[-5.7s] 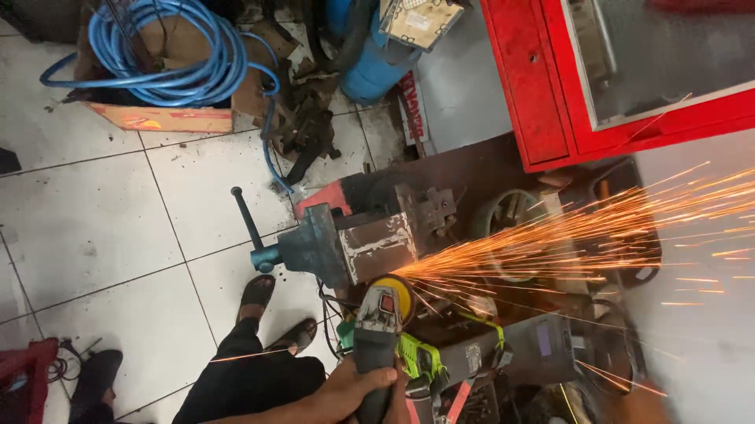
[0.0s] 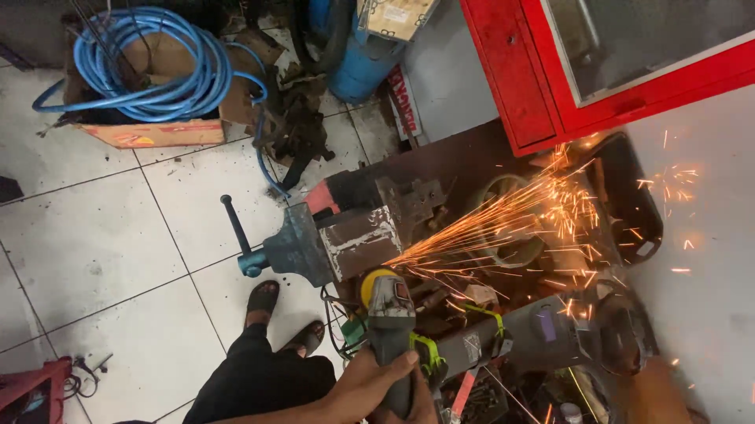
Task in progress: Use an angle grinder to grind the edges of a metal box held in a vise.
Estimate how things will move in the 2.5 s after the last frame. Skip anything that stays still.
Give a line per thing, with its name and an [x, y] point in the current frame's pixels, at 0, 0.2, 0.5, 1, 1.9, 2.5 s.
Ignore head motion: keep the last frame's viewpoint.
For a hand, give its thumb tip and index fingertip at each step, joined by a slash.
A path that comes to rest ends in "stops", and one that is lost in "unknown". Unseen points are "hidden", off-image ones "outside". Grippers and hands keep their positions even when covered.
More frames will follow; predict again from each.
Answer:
angle grinder with yellow disc: [390, 330] [399, 331] [412, 331] [402, 330] [388, 333] [431, 343]
left hand: [410, 354]/[409, 348] [418, 354]/[409, 340] [426, 359]/[413, 347] [415, 362]/[405, 342] [406, 368]/[404, 357] [408, 337]/[428, 353]

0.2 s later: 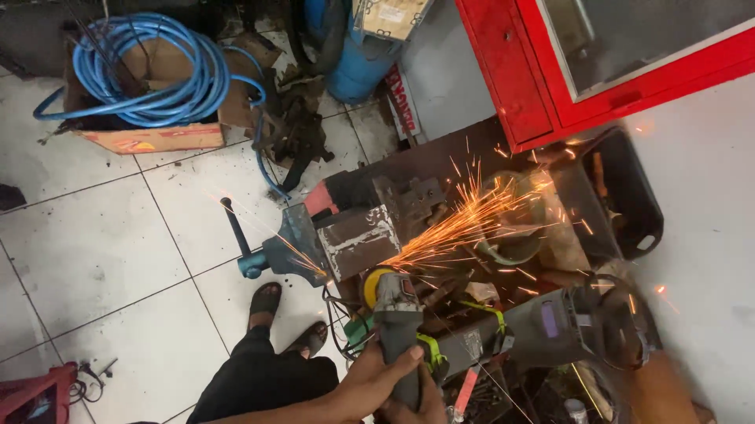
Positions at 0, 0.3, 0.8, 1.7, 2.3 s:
angle grinder with yellow disc: [398, 326] [410, 325] [400, 325] [386, 329] [429, 337]
left hand: [416, 348]/[408, 335] [424, 352]/[411, 341] [413, 355]/[403, 336] [404, 362]/[402, 351] [406, 331]/[427, 347]
right hand: [390, 387]/[406, 349] [405, 389]/[412, 354] [392, 380]/[407, 345] [383, 393]/[398, 350] [408, 399]/[430, 357]

